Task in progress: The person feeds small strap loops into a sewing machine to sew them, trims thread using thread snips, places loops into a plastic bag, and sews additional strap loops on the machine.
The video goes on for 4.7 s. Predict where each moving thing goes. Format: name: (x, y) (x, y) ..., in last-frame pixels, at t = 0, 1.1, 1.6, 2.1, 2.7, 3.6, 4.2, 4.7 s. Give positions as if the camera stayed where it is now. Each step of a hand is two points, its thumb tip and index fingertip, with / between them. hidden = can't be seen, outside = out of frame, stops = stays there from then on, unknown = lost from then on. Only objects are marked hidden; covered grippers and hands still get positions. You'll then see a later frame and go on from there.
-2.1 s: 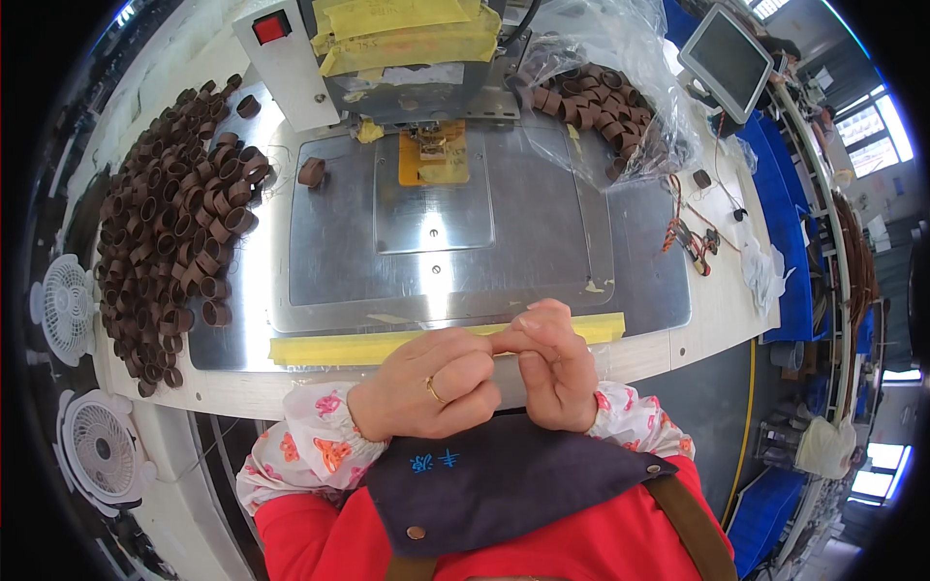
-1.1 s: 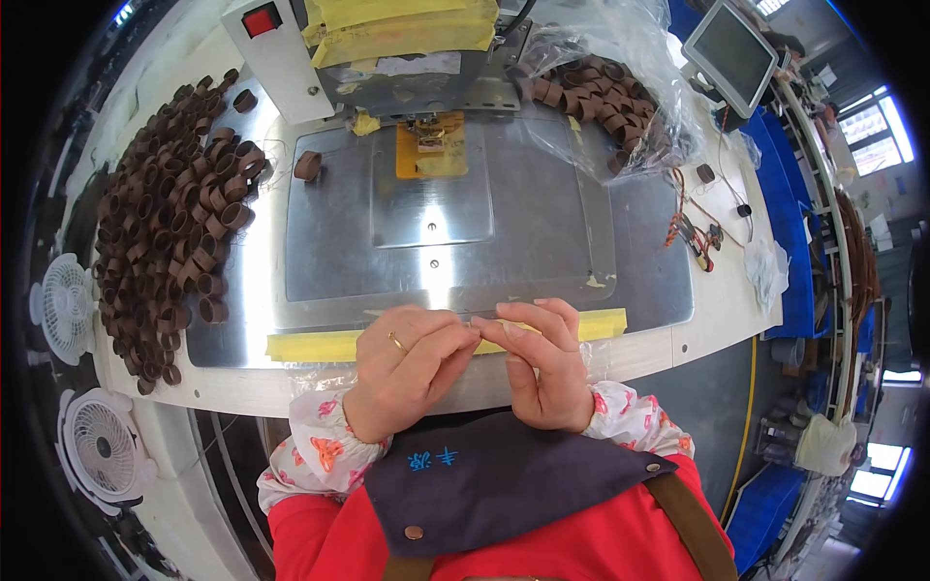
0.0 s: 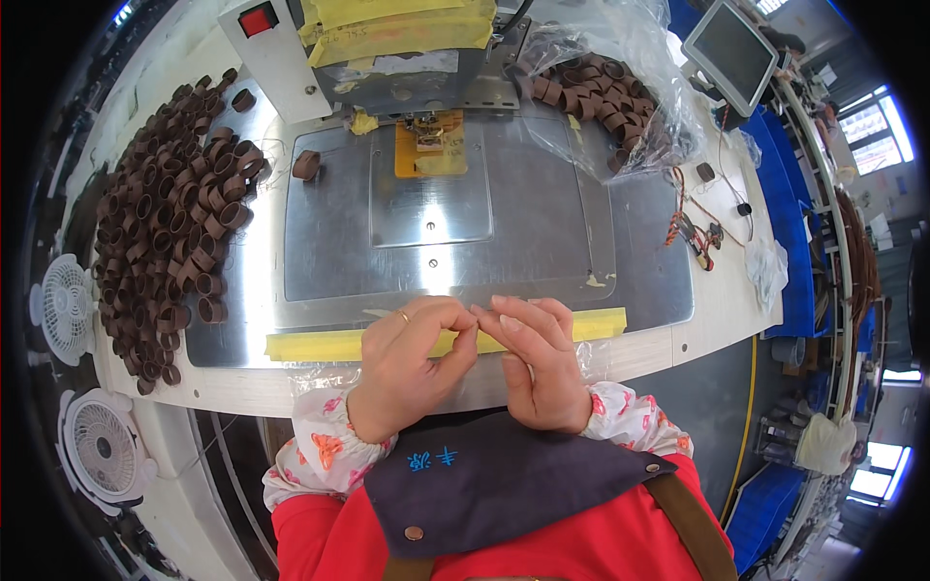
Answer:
thread snips with orange braided cord: (699, 248) (699, 248) (699, 248) (699, 248) (699, 248) (699, 248) (692, 235) (570, 326)
left hand: (466, 323)/(463, 319) (472, 323)/(478, 320) (468, 329)/(467, 328) (467, 337)/(467, 332) (464, 349)/(481, 321) (460, 353)/(480, 328) (486, 360)/(495, 344) (531, 352)/(545, 322)
right hand: (504, 349)/(490, 314) (503, 356)/(482, 317) (499, 363)/(478, 321) (503, 361)/(477, 322) (496, 367)/(475, 341) (483, 371)/(475, 347) (690, 252)/(693, 229) (563, 352)/(575, 314)

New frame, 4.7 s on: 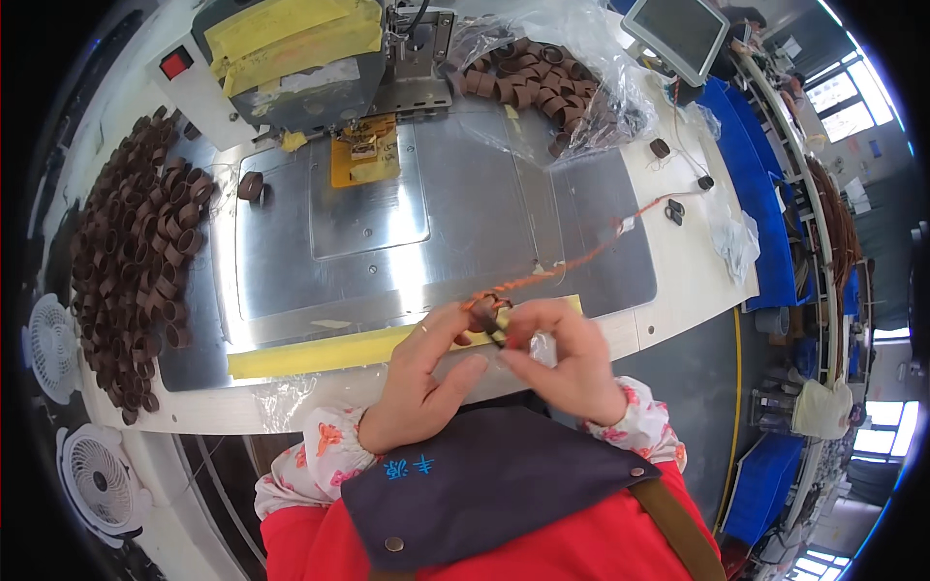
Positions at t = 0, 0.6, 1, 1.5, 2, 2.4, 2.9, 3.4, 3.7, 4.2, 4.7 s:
thread snips with orange braided cord: (494, 321) (390, 350) (445, 388) (456, 363) (459, 351) (460, 349) (459, 342) (466, 335) stops
left hand: (474, 351)/(485, 319) (391, 376)/(406, 337) (450, 400)/(471, 347) (463, 381)/(467, 336) (476, 371)/(473, 325) (476, 368)/(473, 322) (471, 363)/(467, 324) (469, 357)/(469, 326) stops
right hand: (512, 348)/(518, 308) (515, 339)/(533, 310) (497, 358)/(520, 341) (499, 340)/(510, 334) (504, 331)/(520, 329) (498, 329)/(520, 325) (500, 334)/(511, 335) (499, 334)/(514, 330) (499, 337)/(520, 327) (496, 339)/(516, 335) (495, 341)/(515, 337)

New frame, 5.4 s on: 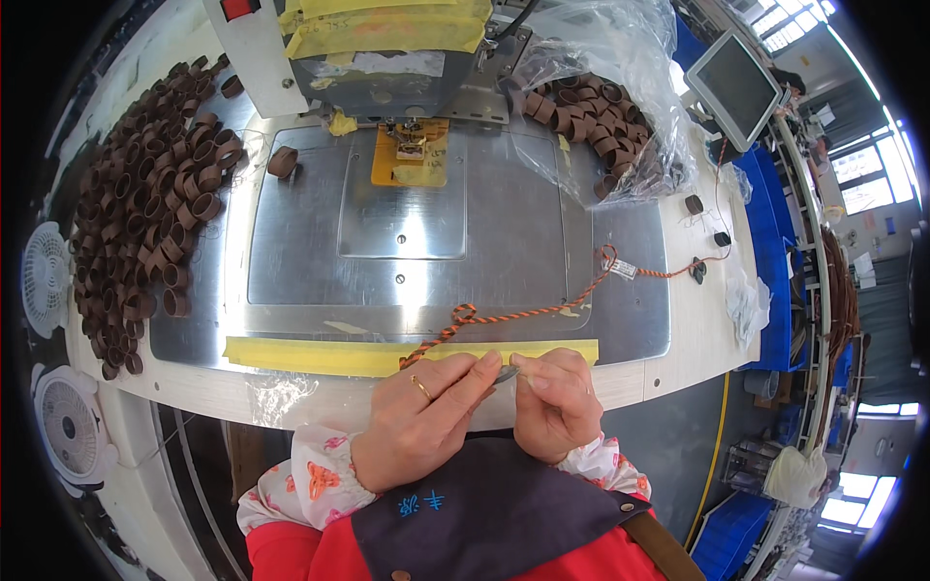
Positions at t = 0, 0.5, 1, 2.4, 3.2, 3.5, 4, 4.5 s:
thread snips with orange braided cord: (503, 375) (504, 376) (503, 373) (656, 267) (655, 251) stops
clear plastic bag of brown strap loops: (599, 109) (599, 109) (599, 109) (599, 109) (599, 109) (563, 91) (640, 48) (630, 41)
left hand: (479, 387)/(496, 355) (484, 389)/(496, 359) (482, 387)/(496, 358) (281, 176)/(297, 152) (510, 239)/(549, 211) (533, 208)/(550, 192) (535, 217)/(548, 142) (521, 205)/(544, 135)
right hand: (516, 369)/(532, 375) (520, 370)/(534, 376) (519, 371)/(532, 377) (663, 275)/(668, 263) (607, 36)/(650, 21) (581, 49)/(638, 51) (690, 4)/(687, 1) outside

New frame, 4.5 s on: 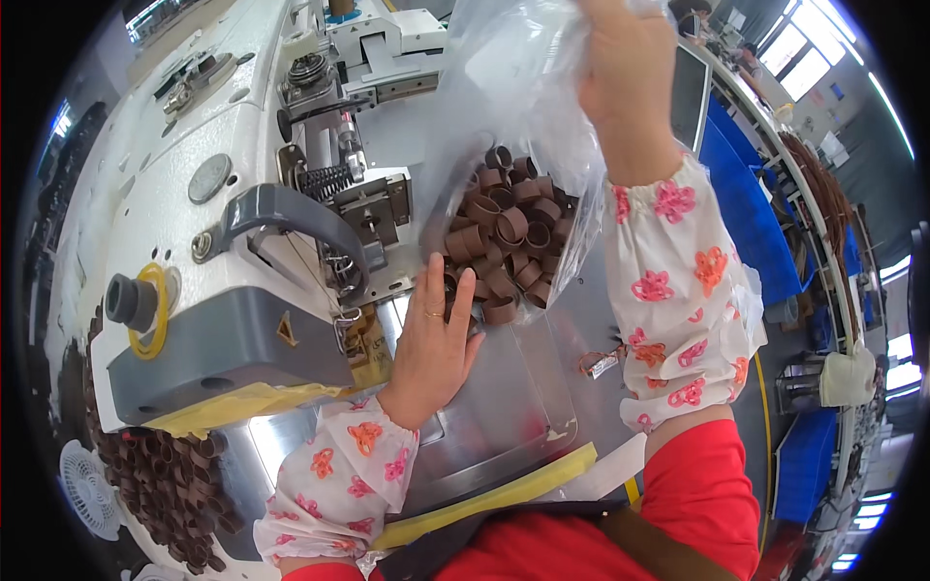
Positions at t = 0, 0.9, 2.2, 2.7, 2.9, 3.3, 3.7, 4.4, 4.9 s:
clear plastic bag of brown strap loops: (516, 153) (552, 280) stops
brown strap loop: hidden hidden hidden hidden hidden hidden hidden (423, 382) (366, 427)
left hand: (477, 340)/(469, 273) (323, 398)/(324, 388) (356, 384)/(348, 369) (347, 372)/(344, 363) (347, 369)/(344, 358) (348, 368)/(345, 348) (341, 367)/(339, 347) (392, 403)/(374, 393) (370, 395)/(376, 381)
right hand: outside (534, 261)/(528, 250) (395, 371)/(366, 363) (392, 349)/(391, 348) (401, 352)/(398, 349) (398, 351)/(395, 344) (390, 361)/(389, 349) (400, 388)/(397, 369) (381, 440)/(375, 435)

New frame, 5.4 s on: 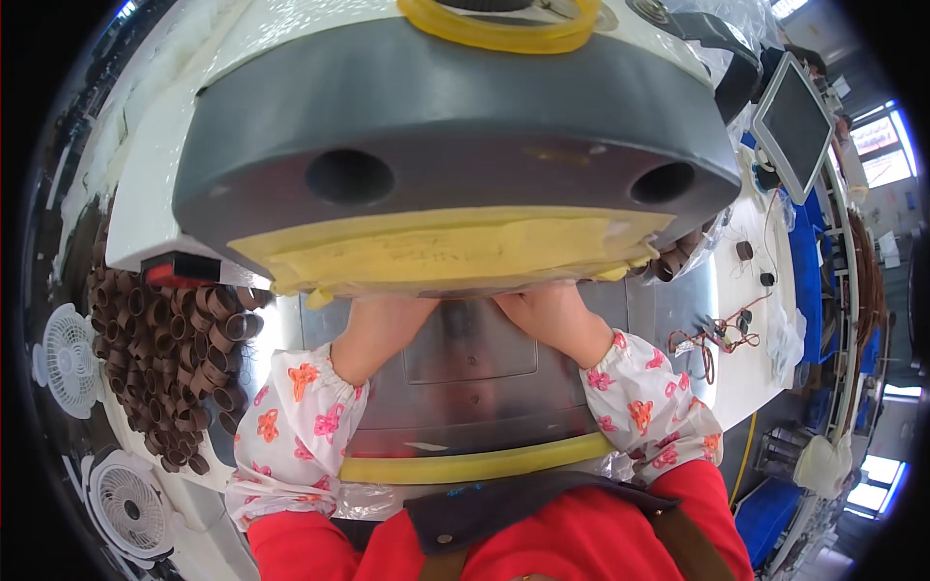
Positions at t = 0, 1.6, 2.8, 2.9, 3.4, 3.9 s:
left hand: (444, 278)/(446, 256) (429, 271)/(437, 250) (438, 289)/(439, 273) (429, 281)/(434, 262) (458, 294)/(463, 281) (452, 293)/(454, 275)
right hand: (495, 283)/(480, 259) (490, 277)/(492, 259) (574, 226)/(580, 219) (517, 266)/(519, 254) (499, 270)/(505, 254) (490, 280)/(483, 258)

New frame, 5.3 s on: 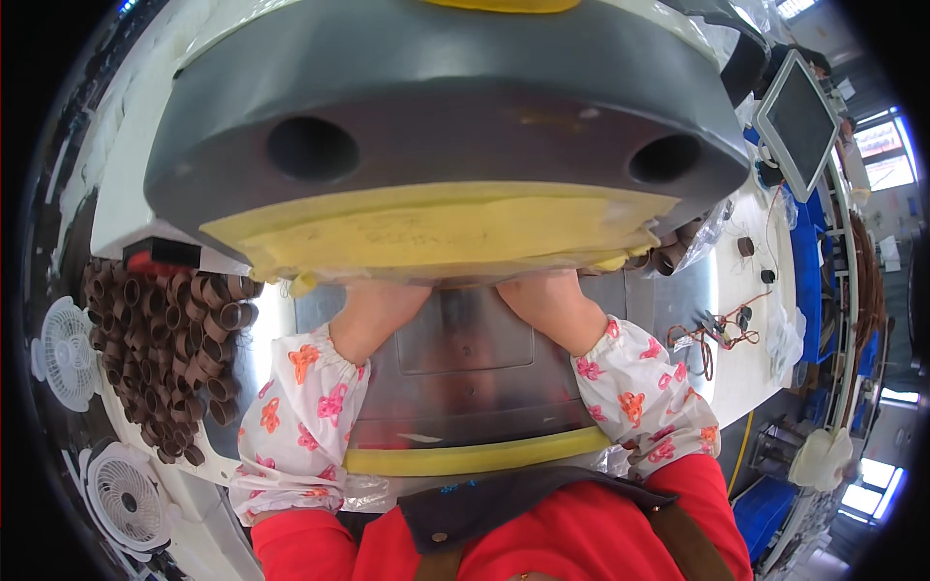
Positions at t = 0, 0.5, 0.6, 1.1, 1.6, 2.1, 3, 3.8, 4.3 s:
left hand: (433, 255)/(436, 232) (432, 252)/(436, 232) (432, 252)/(436, 230) (440, 263)/(446, 237) (461, 292)/(459, 284) (436, 278)/(436, 256) (429, 255)/(436, 237) (427, 253)/(431, 233) (438, 264)/(438, 245)
right hand: (497, 264)/(490, 240) (492, 263)/(490, 244) (488, 265)/(488, 245) (488, 259)/(492, 246) (473, 288)/(476, 274) (483, 292)/(472, 274) (500, 261)/(479, 235) (487, 262)/(489, 246) (489, 263)/(494, 251)

